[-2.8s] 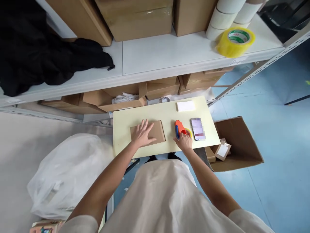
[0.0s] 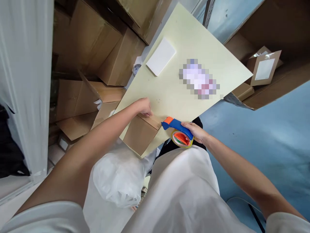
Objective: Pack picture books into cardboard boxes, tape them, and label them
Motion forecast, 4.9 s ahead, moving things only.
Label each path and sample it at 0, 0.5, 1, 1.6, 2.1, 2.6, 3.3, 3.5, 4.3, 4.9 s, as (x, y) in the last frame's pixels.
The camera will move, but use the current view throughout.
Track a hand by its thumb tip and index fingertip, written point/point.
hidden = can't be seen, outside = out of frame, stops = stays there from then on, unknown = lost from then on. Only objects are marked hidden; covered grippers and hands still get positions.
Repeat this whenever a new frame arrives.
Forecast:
small brown cardboard box: (141, 133) (142, 134) (142, 133) (143, 132) (139, 129) (140, 130) (133, 124) (134, 124) (132, 133) (133, 133)
blue and orange tape dispenser: (179, 132) (178, 135) (176, 134) (175, 134) (159, 114) (167, 135) (157, 116) (172, 128) (152, 115) (168, 139)
left hand: (151, 118)/(151, 114) (151, 118)/(153, 101) (151, 117)/(152, 106) (151, 132)/(155, 120) (141, 133)/(144, 109) (144, 133)/(143, 108) (135, 121)/(136, 110) (135, 120)/(136, 110) (140, 123)/(135, 109) (139, 121)/(132, 109)
right hand: (181, 123)/(178, 128) (180, 126)/(177, 130) (178, 128)/(176, 134) (179, 128)/(175, 133) (161, 103)/(157, 107) (170, 124)/(167, 122) (157, 106)/(157, 111) (173, 116)/(170, 120) (153, 102)/(151, 109) (174, 127)/(169, 132)

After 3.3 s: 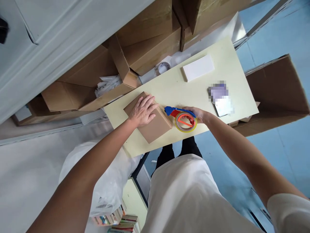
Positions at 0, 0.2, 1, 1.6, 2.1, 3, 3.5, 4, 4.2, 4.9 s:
small brown cardboard box: (148, 118) (149, 119) (146, 127) (148, 127) (155, 124) (149, 120) (141, 120) (141, 120) (140, 120) (143, 126)
blue and orange tape dispenser: (183, 118) (191, 134) (177, 115) (184, 143) (179, 106) (190, 132) (189, 132) (188, 132) (180, 130) (185, 112)
left hand: (154, 115)/(159, 105) (154, 115)/(158, 105) (161, 119)/(161, 104) (160, 117)/(157, 103) (157, 121)/(150, 103) (149, 115)/(137, 102) (149, 122)/(139, 105) (148, 120)/(138, 105) (147, 119)/(134, 106) (155, 117)/(147, 101)
right hand: (182, 109)/(179, 113) (192, 123)/(187, 126) (179, 104)/(174, 109) (188, 134)/(183, 137) (178, 99)/(174, 104) (192, 124)/(188, 129) unknown

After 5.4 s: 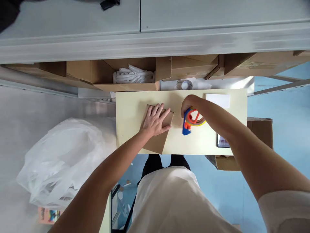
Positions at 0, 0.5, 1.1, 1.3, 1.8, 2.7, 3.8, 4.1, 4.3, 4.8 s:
small brown cardboard box: (156, 129) (155, 132) (158, 130) (157, 131) (160, 132) (161, 130) (168, 130) (168, 131) (168, 131) (168, 133)
blue and orange tape dispenser: (192, 120) (197, 130) outside outside outside outside stops
left hand: (171, 127)/(169, 109) (162, 124)/(162, 109) (165, 148)/(168, 129) (165, 146)/(164, 128) (166, 145)/(165, 128) (145, 151)/(141, 137) (150, 140)/(147, 132) (147, 140)/(144, 133) (148, 144)/(146, 136) (149, 143)/(143, 133)
right hand: (174, 102)/(181, 105) (205, 133)/(203, 131) unknown

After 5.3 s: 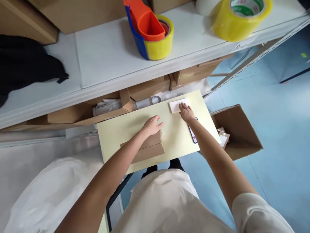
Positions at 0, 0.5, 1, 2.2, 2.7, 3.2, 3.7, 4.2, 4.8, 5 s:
white shipping label: (179, 106) (179, 106) (178, 105) (179, 103) (178, 101) (163, 104) (164, 109) (160, 109) (160, 109) (162, 115)
left hand: (162, 124)/(161, 118) (175, 117)/(171, 118) (173, 108)/(172, 107) (176, 112)/(170, 96) (175, 109)/(177, 105) (165, 109)/(161, 105) (172, 104)/(170, 108) (167, 104)/(163, 105) (162, 101)/(160, 106) (164, 105)/(162, 111)
right hand: (181, 112)/(179, 105) (182, 115)/(179, 114) (179, 113)/(175, 111) (184, 107)/(180, 107) (178, 109)/(176, 105) (174, 102)/(173, 98) (175, 104)/(174, 106) (179, 104)/(173, 100) (179, 104)/(174, 96) (173, 104)/(170, 98)

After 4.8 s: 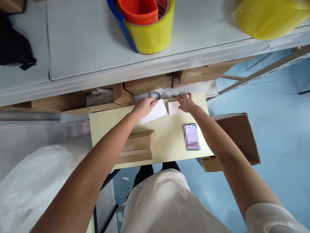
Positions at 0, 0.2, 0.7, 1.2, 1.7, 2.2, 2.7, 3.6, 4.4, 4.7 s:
white shipping label: (154, 111) (154, 120) (140, 166) (77, 207) outside outside (73, 231) (96, 215) (120, 178) (120, 190)
white label backing paper: hidden hidden hidden hidden hidden hidden hidden (76, 218) (62, 129) (71, 103)
left hand: (157, 102)/(155, 107) (158, 109)/(155, 115) (120, 180)/(124, 171) outside/(89, 214) outside outside/(91, 231) outside/(101, 231) (58, 219)/(60, 220) (61, 131)/(61, 132) (71, 105)/(75, 106)
right hand: (178, 106)/(174, 97) (169, 109)/(167, 101) (152, 153)/(152, 142) outside/(70, 221) outside outside outside (106, 220)/(116, 213) (131, 194)/(135, 193) (125, 198)/(128, 199)

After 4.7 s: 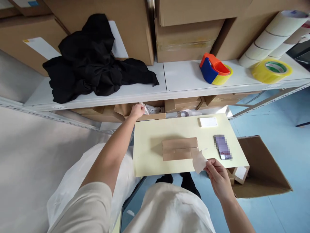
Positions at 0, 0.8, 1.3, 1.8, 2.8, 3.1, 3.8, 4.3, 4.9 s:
white shipping label: (199, 161) (189, 161) (199, 166) (203, 160) (181, 150) (180, 148) stops
left hand: (145, 110)/(146, 111) (196, 176)/(190, 172) (193, 168)/(193, 171) (191, 165)/(188, 169) (171, 151)/(168, 149) (170, 149)/(168, 146) (170, 149)/(168, 146) (168, 147)/(167, 145) (178, 157)/(173, 141)
right hand: (208, 162)/(207, 167) (198, 161)/(198, 165) (209, 171)/(204, 167) (219, 155)/(215, 153) (192, 147)/(192, 149) (192, 146)/(190, 147) (190, 145)/(189, 146) (195, 145)/(193, 140) (184, 155)/(188, 141)

